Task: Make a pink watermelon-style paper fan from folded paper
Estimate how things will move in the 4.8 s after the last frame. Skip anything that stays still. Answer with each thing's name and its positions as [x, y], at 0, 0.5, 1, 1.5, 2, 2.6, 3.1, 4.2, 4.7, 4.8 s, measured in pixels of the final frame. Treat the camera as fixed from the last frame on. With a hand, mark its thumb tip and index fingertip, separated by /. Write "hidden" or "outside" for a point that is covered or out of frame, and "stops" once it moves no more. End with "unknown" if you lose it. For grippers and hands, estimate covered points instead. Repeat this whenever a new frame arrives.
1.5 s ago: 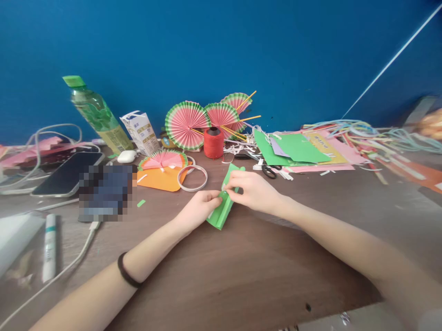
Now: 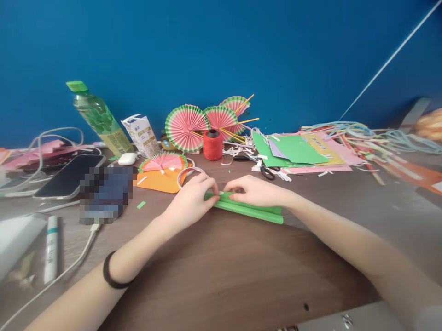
folded green paper strip: [243, 206] [242, 210] [249, 216] [249, 216] [244, 208] [241, 199] [237, 197] [238, 204] [227, 204] [222, 202]
small white tape backing strip: hidden hidden hidden hidden [218, 195] [201, 168] [215, 184] hidden hidden hidden
left hand: [216, 196]/[215, 196] [215, 197]/[218, 201] [219, 198]/[221, 203] [217, 199]/[220, 204] [215, 197]/[216, 201] [194, 172]/[192, 177] [207, 186]/[208, 189] [212, 205]/[214, 205] [209, 220]/[214, 220] [204, 216]/[211, 215]
right hand: [233, 197]/[226, 199] [227, 200]/[225, 205] [229, 199]/[226, 208] [229, 200]/[228, 209] [230, 196]/[228, 203] [230, 186]/[229, 191] [223, 188]/[218, 180] [244, 204]/[244, 199] [241, 198]/[234, 201] [237, 200]/[229, 201]

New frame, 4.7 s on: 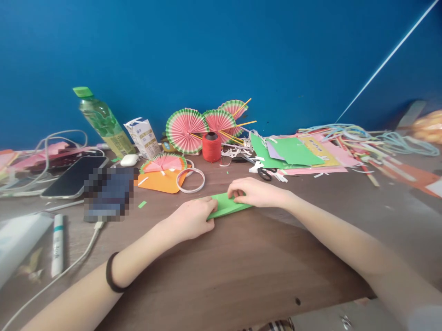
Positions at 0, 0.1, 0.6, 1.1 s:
left hand: [207, 219]/[212, 219] [203, 215]/[209, 215] [207, 221]/[207, 222] [208, 228]/[208, 226]
right hand: [238, 199]/[231, 201] [234, 200]/[226, 201] [237, 217]/[238, 214] [239, 221]/[240, 219]

